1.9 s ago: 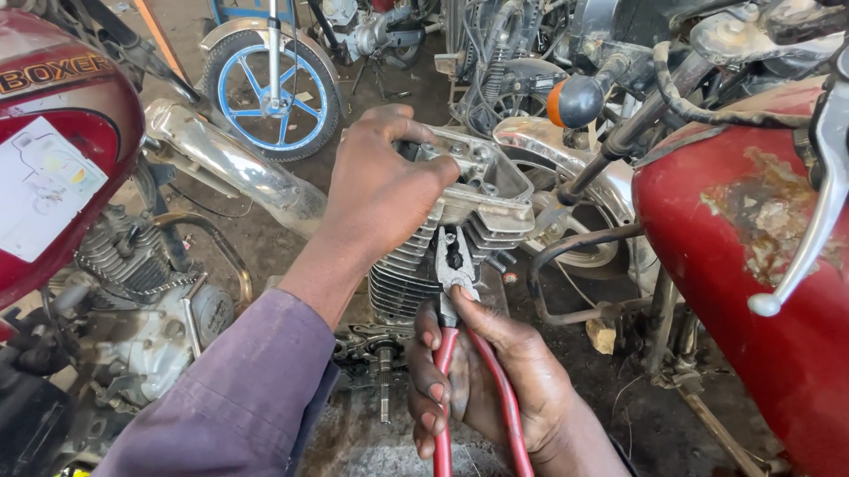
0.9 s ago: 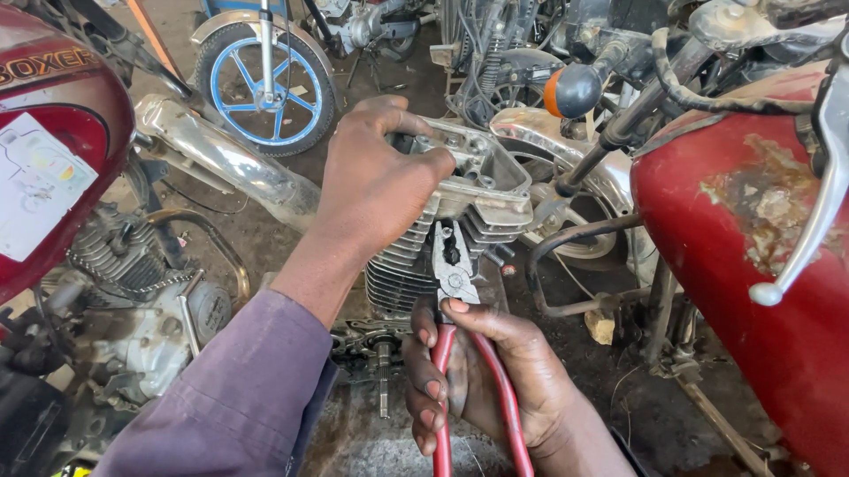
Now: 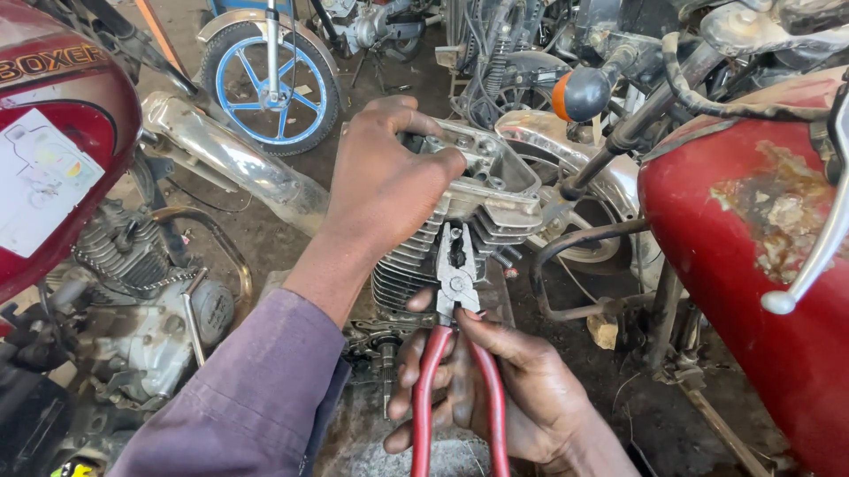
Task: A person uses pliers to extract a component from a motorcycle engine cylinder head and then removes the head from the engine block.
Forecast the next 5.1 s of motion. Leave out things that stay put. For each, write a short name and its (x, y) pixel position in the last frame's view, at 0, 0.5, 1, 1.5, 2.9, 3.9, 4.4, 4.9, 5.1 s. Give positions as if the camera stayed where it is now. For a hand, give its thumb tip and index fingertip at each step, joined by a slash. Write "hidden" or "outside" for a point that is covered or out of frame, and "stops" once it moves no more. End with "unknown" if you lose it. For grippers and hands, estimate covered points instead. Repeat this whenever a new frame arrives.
red-handled pliers: (458, 329) (482, 321) (467, 322) (461, 328) (471, 329) (449, 341) (485, 331) (446, 334) (523, 314)
right hand: (462, 313)/(410, 310) (487, 297)/(456, 338) (455, 293)/(424, 330) (466, 291)/(432, 342) (451, 304)/(442, 342) (428, 304)/(426, 346) (455, 299)/(455, 342) (422, 314)/(397, 333) (505, 288)/(482, 313)

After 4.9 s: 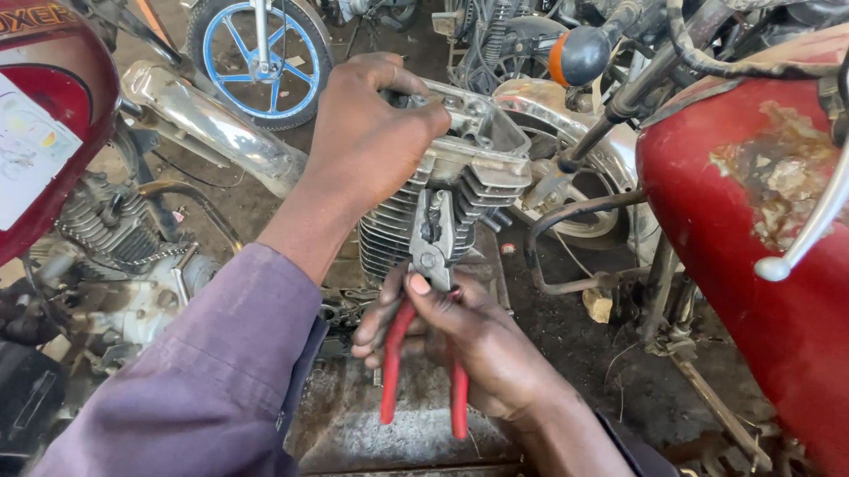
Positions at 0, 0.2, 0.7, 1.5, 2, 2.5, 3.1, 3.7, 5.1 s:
red-handled pliers: (428, 298) (503, 270) (540, 263) (458, 334) stops
finned metal cylinder head: (447, 154) (446, 157) (442, 171) (437, 177) (434, 186) (435, 193) (439, 195) (444, 189) (437, 194)
left hand: (447, 108)/(437, 98) (446, 112)/(436, 100) (429, 145)/(429, 124) (427, 146)/(394, 86) (405, 143)/(353, 116) (413, 162)/(366, 109) (419, 161)/(359, 112) (411, 120)/(394, 97) (409, 321)/(326, 203)
right hand: (407, 280)/(383, 300) (491, 251)/(468, 277) (532, 232)/(522, 250) (488, 273)/(509, 236) (500, 164)/(502, 109) (489, 173)/(493, 141) (519, 192)/(508, 136) (524, 178)/(503, 131) (517, 178)/(523, 151)

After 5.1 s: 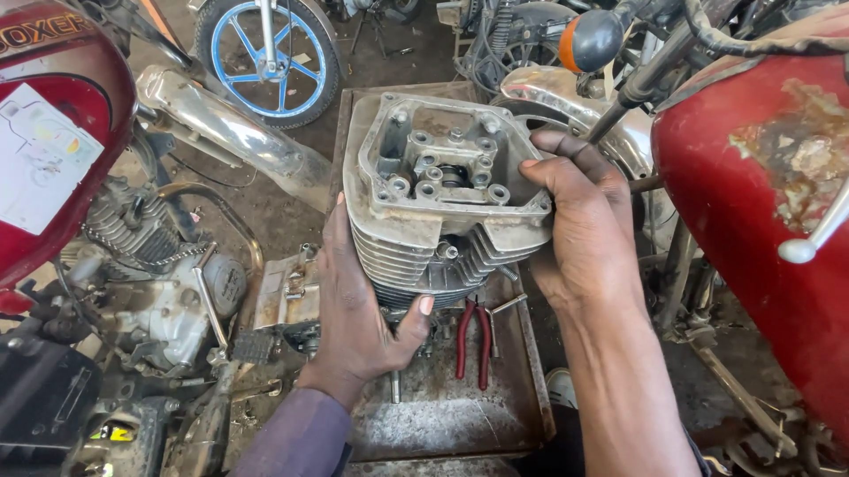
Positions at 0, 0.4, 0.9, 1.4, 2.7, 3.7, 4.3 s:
red-handled pliers: (474, 322) (474, 322) (474, 322) (476, 324) (542, 336) (511, 351) (499, 351)
finned metal cylinder head: (448, 186) (449, 186) (447, 174) stops
left hand: (425, 311)/(339, 198) (425, 315)/(345, 195) (428, 279)/(354, 180) (423, 270)/(354, 175) (415, 266)/(358, 170) stops
right hand: (528, 166)/(534, 139) (521, 164)/(519, 144) (575, 136)/(526, 136) (460, 274)/(462, 253) (539, 372)/(548, 374) (530, 371)/(558, 393) (526, 379)/(542, 394)

